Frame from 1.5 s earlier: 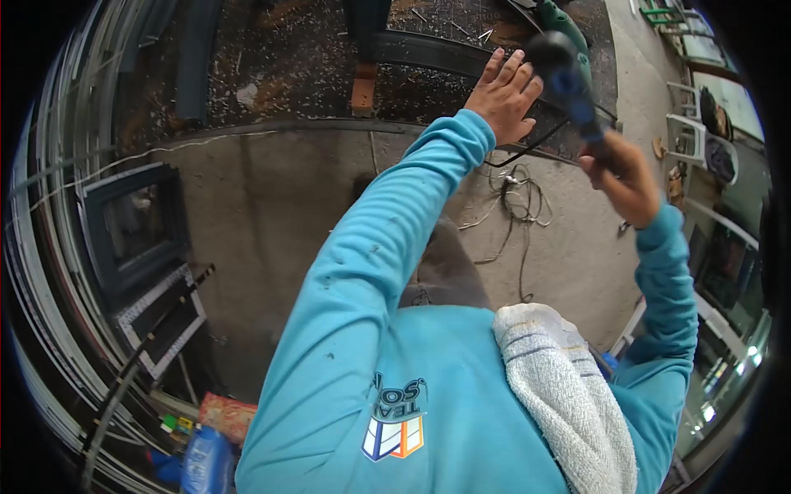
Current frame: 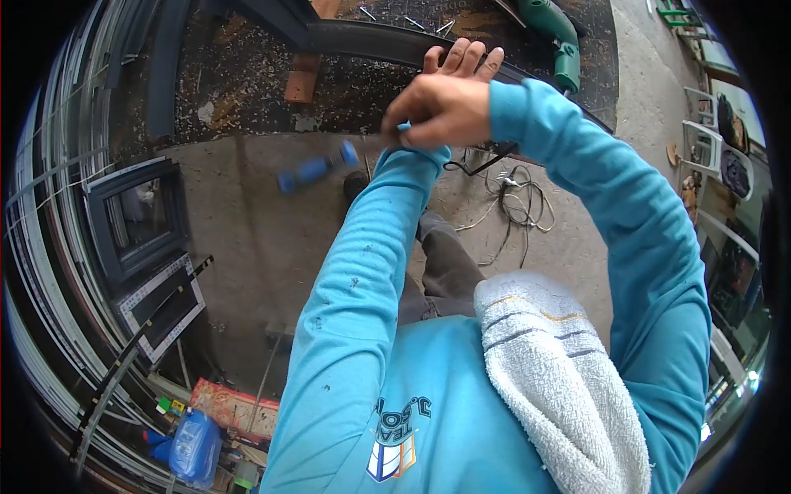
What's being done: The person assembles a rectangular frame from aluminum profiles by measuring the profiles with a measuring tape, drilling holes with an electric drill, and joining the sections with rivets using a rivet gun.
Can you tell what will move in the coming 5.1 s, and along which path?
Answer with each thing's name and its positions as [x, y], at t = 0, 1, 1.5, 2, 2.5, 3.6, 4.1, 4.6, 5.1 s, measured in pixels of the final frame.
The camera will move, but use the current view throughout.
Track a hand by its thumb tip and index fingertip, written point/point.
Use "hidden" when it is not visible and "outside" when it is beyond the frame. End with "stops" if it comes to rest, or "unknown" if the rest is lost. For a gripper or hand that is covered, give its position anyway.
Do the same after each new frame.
L-shaped dark aluminum frame section: [334, 37] [326, 47] [321, 48] [317, 48] [313, 49] [305, 49] [306, 46] [295, 48] [316, 44]
green electric drill: [551, 25] [551, 25] [528, 36] [498, 54] [458, 80] [432, 56] [422, 58] [415, 51] outside
left hand: [491, 96]/[498, 54] [305, 70]/[307, 23] unknown
right hand: [411, 128]/[390, 116] [435, 79]/[434, 44] unknown

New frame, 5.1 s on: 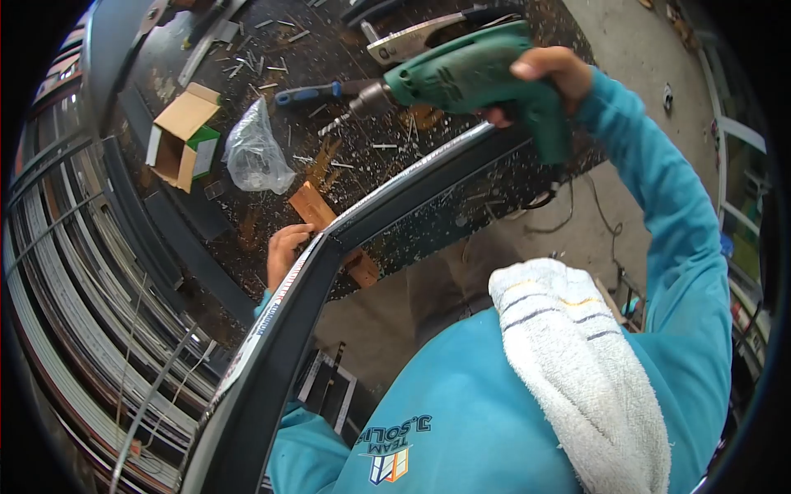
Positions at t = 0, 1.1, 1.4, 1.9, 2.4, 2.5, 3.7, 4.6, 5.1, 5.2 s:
L-shaped dark aluminum frame section: [334, 240] [336, 245] [336, 245] [336, 245] [336, 245] [336, 245] [355, 261] [347, 264] [358, 276] [356, 271]
green electric drill: [476, 74] [417, 113] stops
hand rivet gun with black grips: [426, 33] [569, 7] [549, 248] [509, 307] [508, 295] [508, 313] [390, 258] [386, 284] [379, 268] [390, 251]
small silver rivet: hidden hidden [319, 319] [438, 337] [452, 328] [450, 339] hidden hidden hidden hidden
left hand: [327, 256]/[305, 235] [231, 199]/[231, 194] [316, 314]/[315, 309] [418, 346]/[420, 335] [439, 333]/[439, 328] [439, 329]/[445, 325] [342, 258]/[325, 239] stops
right hand: [520, 85]/[467, 91] [602, 41]/[598, 18] [566, 259]/[574, 251] [526, 308]/[517, 300] [531, 301]/[520, 289] [539, 301]/[516, 285] [385, 270]/[393, 267] [390, 288]/[370, 295] [402, 328]/[402, 315] [442, 313]/[428, 298]

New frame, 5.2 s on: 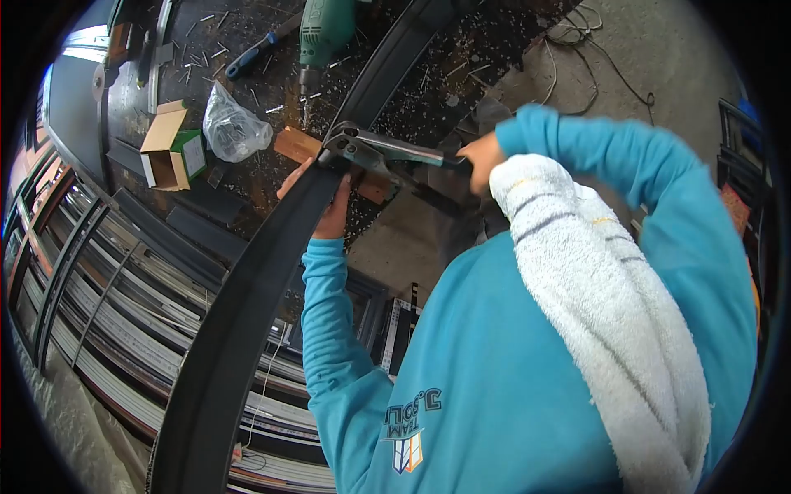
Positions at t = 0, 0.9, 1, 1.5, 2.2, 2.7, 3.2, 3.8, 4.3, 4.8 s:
L-shaped dark aluminum frame section: [325, 175] [325, 183] [326, 190] [323, 253] [278, 259] [276, 305] hidden hidden [287, 263] [272, 316]
green electric drill: [328, 25] [328, 25] [328, 25] [328, 25] [328, 25] [328, 25] outside outside [409, 314] [323, 310]
hand rivet gun with black grips: [389, 158] [379, 180] [382, 186] [393, 179] [597, 178] outside stops
left hand: [345, 185]/[321, 170] [340, 182]/[319, 170] [341, 180]/[318, 169] [349, 176]/[332, 167] [345, 181]/[299, 171] [350, 177]/[321, 168] [373, 196]/[365, 214] [386, 139]/[345, 64] [393, 361]/[388, 318] [296, 332]/[302, 305]
right hand: [469, 207]/[452, 196] [445, 220]/[418, 228] [439, 227]/[409, 234] [418, 240]/[415, 237] [640, 223]/[630, 203] outside [333, 47]/[282, 38] [425, 137]/[247, 60] [404, 147]/[363, 147] [366, 263]/[330, 240]

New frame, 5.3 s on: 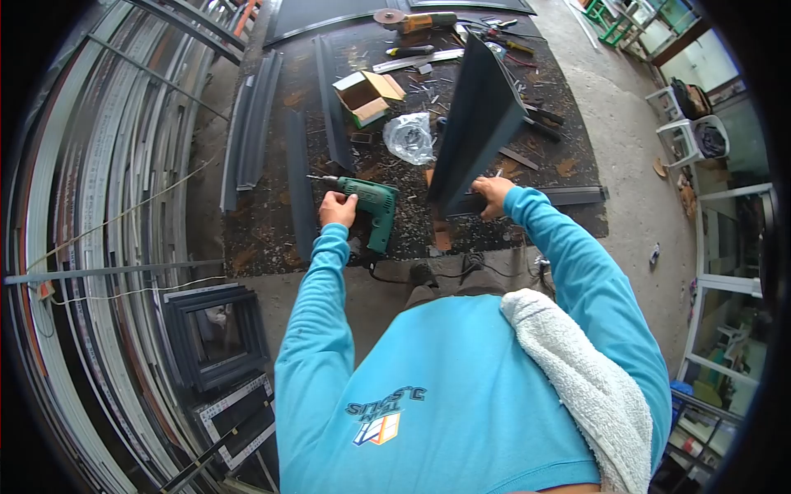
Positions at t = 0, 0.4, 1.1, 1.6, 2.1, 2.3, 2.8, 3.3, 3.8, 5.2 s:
L-shaped dark aluminum frame section: [447, 198] [438, 196] [543, 124] [674, 127] [591, 194] [584, 195] [585, 192] [599, 190] [510, 186] [510, 186]
green electric drill: [368, 200] [370, 198] [370, 198] [370, 198] [370, 198] [370, 198] [370, 198] [370, 198] [370, 198] [396, 197]
straight dark aluminum profile: [299, 183] [299, 183] [299, 183] [299, 183] [299, 183] [299, 183] [299, 183] [299, 183] [299, 163] [231, 220]
notched wooden block: [440, 225] [427, 205] [440, 166] [433, 203] [436, 214] stops
left hand: [356, 196]/[342, 197] [451, 236]/[427, 225] [455, 198]/[441, 193] [449, 236]/[427, 228] [513, 208]/[525, 179] [513, 213]/[518, 184] [510, 206]/[510, 180] [513, 200]/[508, 173] [319, 221]/[289, 214] [340, 238]/[336, 201]
right hand: [485, 216]/[473, 191] [479, 213]/[459, 188] [551, 159]/[540, 131] [657, 114]/[651, 113] [590, 177]/[583, 181] [579, 180]/[572, 186] [575, 186]/[570, 195] [584, 218]/[564, 208] [528, 209]/[515, 205] [410, 213]/[417, 198]

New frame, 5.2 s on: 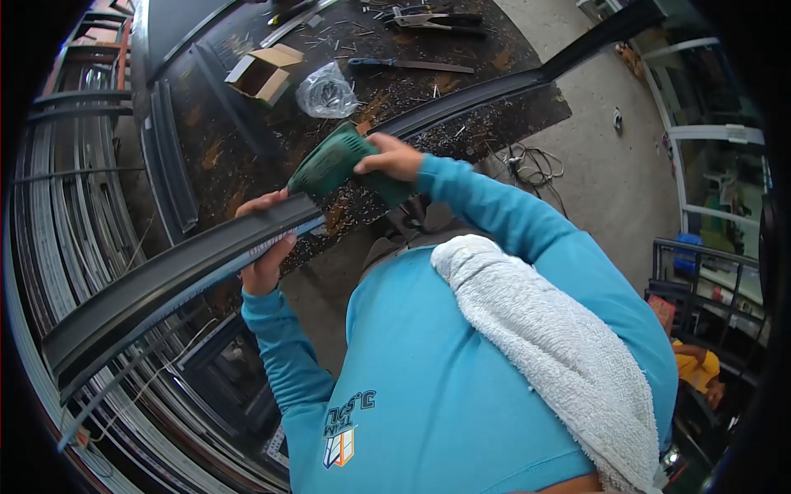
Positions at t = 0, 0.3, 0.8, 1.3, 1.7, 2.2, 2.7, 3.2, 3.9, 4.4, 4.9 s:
green electric drill: [336, 161] [509, 90] [500, 88] [496, 85] [483, 85] [490, 81] [469, 90] [455, 103] [445, 101] [441, 102] [437, 104]
straight dark aluminum profile: [179, 278] [217, 172] [316, 110] [286, 123] [307, 128] [332, 126] [338, 128] [345, 129] [343, 137] [338, 141] [329, 148]
left hand: [295, 235]/[271, 199] [351, 162]/[338, 127] [389, 139]/[380, 107] [379, 147]/[371, 118] [379, 146]/[370, 119] [381, 145]/[371, 117] [382, 143]/[370, 117] [382, 144]/[370, 116] [381, 144]/[366, 120] [380, 147]/[365, 121] [376, 151]/[363, 124]
right hand: [358, 170]/[359, 151] [532, 122]/[495, 95] [515, 101]/[488, 97] [513, 89]/[485, 92] [502, 97]/[486, 90] [509, 86]/[490, 82] [497, 95]/[474, 89] [486, 103]/[455, 99] [472, 97]/[451, 99] [464, 96]/[448, 100] [459, 99]/[446, 101]

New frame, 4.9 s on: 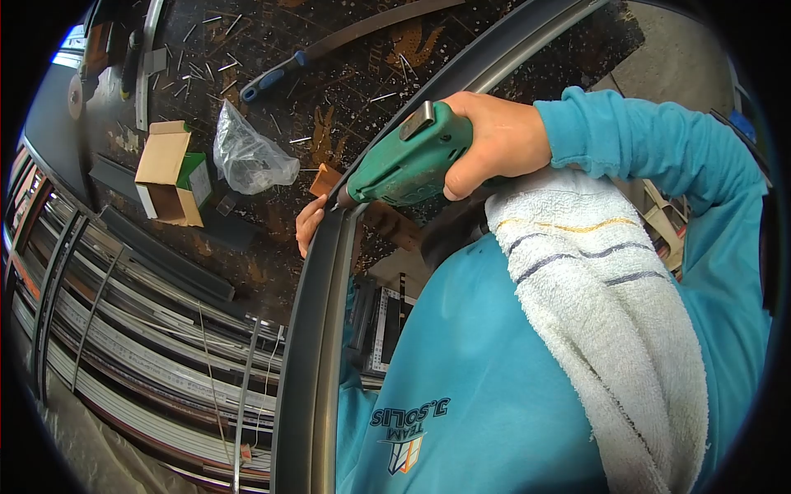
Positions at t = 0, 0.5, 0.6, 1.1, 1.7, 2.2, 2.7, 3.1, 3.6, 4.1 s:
green electric drill: [412, 158] [405, 160] [402, 164] [403, 171] [435, 94] outside outside stops
hand rivet gun with black grips: hidden hidden hidden hidden hidden hidden outside hidden [551, 344] [580, 301]
straight dark aluminum profile: [311, 352] [310, 357] [310, 357] [313, 356] [315, 350] [301, 385] stops
small silver rivet: hidden hidden hidden hidden hidden hidden hidden [245, 233] [487, 353] [542, 304]
left hand: [357, 213]/[319, 213] [358, 212]/[319, 212] [357, 212]/[320, 214] [347, 214]/[319, 210] [345, 214]/[319, 208] [291, 223]/[277, 213] [262, 167]/[255, 171] [258, 234]/[255, 238] [467, 363]/[463, 359] [514, 314]/[511, 312]
right hand: [449, 192]/[425, 170] [445, 197]/[421, 172] [446, 201]/[416, 174] [457, 195]/[392, 156] [488, 103]/[434, 95] outside outside unknown

